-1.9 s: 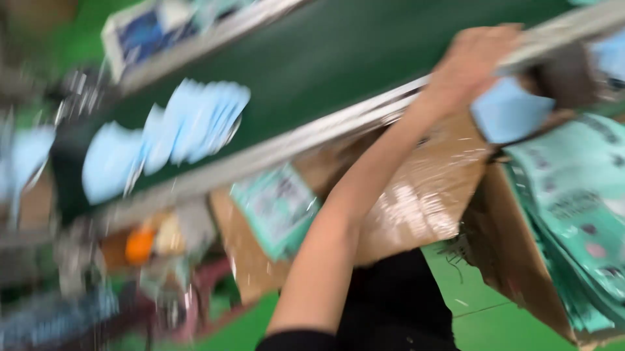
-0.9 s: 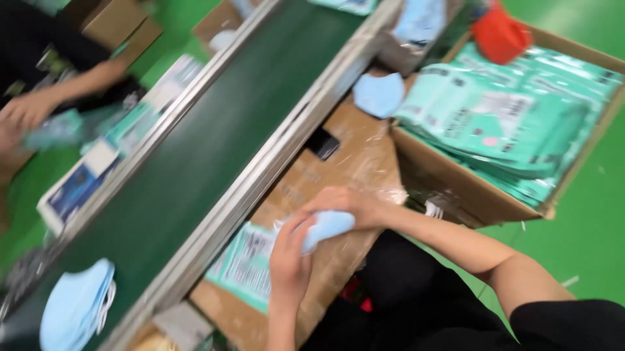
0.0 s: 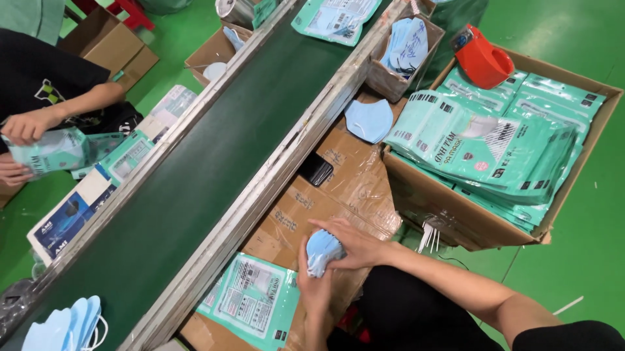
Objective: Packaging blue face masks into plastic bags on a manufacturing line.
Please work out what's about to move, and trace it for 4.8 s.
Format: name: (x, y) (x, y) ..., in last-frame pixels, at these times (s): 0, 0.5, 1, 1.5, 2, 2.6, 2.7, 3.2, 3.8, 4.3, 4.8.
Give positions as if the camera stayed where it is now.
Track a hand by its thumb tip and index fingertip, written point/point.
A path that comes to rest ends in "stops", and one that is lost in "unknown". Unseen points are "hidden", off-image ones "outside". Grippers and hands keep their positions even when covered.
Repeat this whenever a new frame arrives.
stack of blue face masks: (323, 251) (323, 244) (324, 245) (318, 244) (339, 227) (316, 250) (304, 279) (302, 282) (320, 276) (319, 270) (270, 258)
teal plastic mask bag: (254, 297) (254, 297) (254, 297) (254, 297) (254, 297) (244, 282) (244, 279) (242, 275) (269, 246) (272, 249) (269, 255)
left hand: (332, 266)/(297, 240) (342, 261)/(294, 241) (340, 262)/(297, 239) (329, 256)/(295, 241) (320, 274)/(292, 259) (289, 302)/(285, 286) (291, 296)/(286, 279) (280, 285)/(273, 276) (296, 277)/(283, 268) (297, 271)/(289, 263) (297, 272)/(293, 267)
right hand: (329, 269)/(312, 216) (334, 267)/(320, 213) (331, 266)/(320, 212) (335, 256)/(327, 227) (362, 230)/(358, 214) (337, 238)/(331, 223) (321, 258)/(316, 247) (306, 266)/(307, 259) (314, 256)/(315, 223) (304, 258)/(320, 200) (308, 258)/(299, 252)

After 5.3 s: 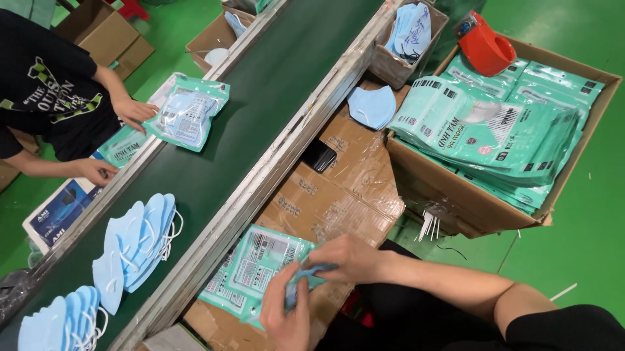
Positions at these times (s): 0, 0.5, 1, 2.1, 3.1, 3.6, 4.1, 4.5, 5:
stack of blue face masks: (305, 281) (322, 285) (319, 289) (317, 300) hidden hidden hidden hidden hidden
teal plastic mask bag: (303, 279) (317, 281) (315, 285) (318, 288) hidden hidden hidden hidden hidden
stack of blue face masks: (137, 246) (137, 246) (137, 246) (137, 246) (218, 143) (330, 226) (329, 235) (332, 237) (327, 235)
single blue face mask: hidden hidden hidden hidden hidden hidden hidden (353, 192) (392, 90)
left hand: (298, 280)/(285, 265) (276, 297)/(271, 284) (279, 296)/(275, 289) (313, 293)/(310, 291) (244, 143)/(241, 127) (349, 260)/(296, 222) (354, 253)/(312, 222) (343, 249)/(324, 234) (351, 251)/(312, 225)
right hand: (318, 272)/(313, 260) (319, 236)/(320, 237) (317, 245)/(318, 244) (320, 293)/(317, 286) (355, 172)/(348, 153) (355, 240)/(339, 195) (349, 253)/(340, 193) (375, 180)/(376, 176) (354, 245)/(344, 195)

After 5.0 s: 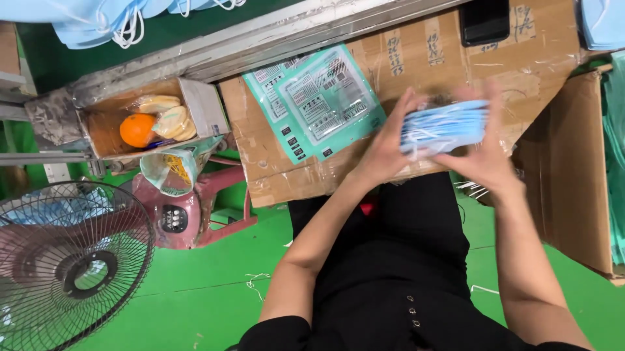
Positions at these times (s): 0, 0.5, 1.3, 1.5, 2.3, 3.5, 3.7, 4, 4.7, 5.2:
stack of blue face masks: (444, 127) (440, 113) (393, 130) (401, 136) (376, 62) (406, 152) (410, 160) (401, 152) hidden hidden
teal plastic mask bag: (326, 99) (326, 99) (353, 92) (357, 95) (363, 67) (396, 141) (397, 147) (390, 138) hidden hidden
stack of blue face masks: (103, 21) (103, 21) (103, 21) (103, 21) (103, 21) (103, 21) (103, 21) (103, 21) outside (450, 94)
left hand: (431, 150)/(410, 94) (402, 140)/(398, 107) (357, 108)/(357, 98) (370, 116)/(370, 113) (373, 118)/(374, 105) (347, 118)/(345, 104) (359, 128)/(359, 118) (357, 127)/(354, 120) outside (420, 134)/(394, 55)
right hand: (441, 148)/(490, 83) (454, 126)/(462, 105) (391, 113)/(394, 100) (387, 110)/(399, 93) (410, 108)/(395, 96) (429, 108)/(427, 102) (416, 118)/(412, 112) (401, 129)/(396, 110) (506, 97)/(503, 92) (440, 111)/(447, 79)

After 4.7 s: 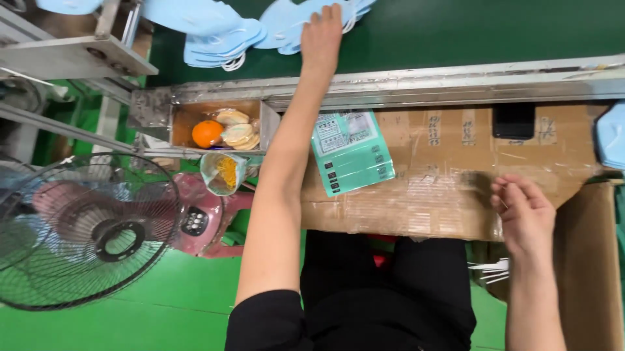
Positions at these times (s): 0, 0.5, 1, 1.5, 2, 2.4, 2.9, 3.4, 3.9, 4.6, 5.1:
stack of blue face masks: (305, 21) (471, 169) (452, 180) (452, 164) (372, 151) (393, 176) (421, 169) (431, 120) (425, 162) (403, 188) (408, 192)
teal plastic mask bag: (352, 151) (352, 151) (352, 151) (352, 151) (327, 132) (369, 121) (396, 138) (429, 122) (429, 158) (406, 180) (410, 184)
left hand: (335, 25)/(335, 0) (440, 195)/(427, 127) (439, 198)/(431, 144) (415, 182)/(406, 146) (351, 144)/(354, 134) (372, 152)/(373, 144) (402, 175)/(394, 162) (438, 195)/(440, 191) (397, 178)/(405, 166) (359, 163)/(361, 159) (395, 173)/(395, 166)
right hand: (521, 181)/(518, 176) (459, 179)/(469, 155) (440, 193)/(485, 144) (462, 174)/(470, 159) (394, 149)/(397, 138) (400, 168)/(410, 160) (426, 159)/(452, 143) (443, 168)/(437, 163) (432, 175)/(441, 159) (439, 163)/(440, 157) (428, 177)/(430, 170)

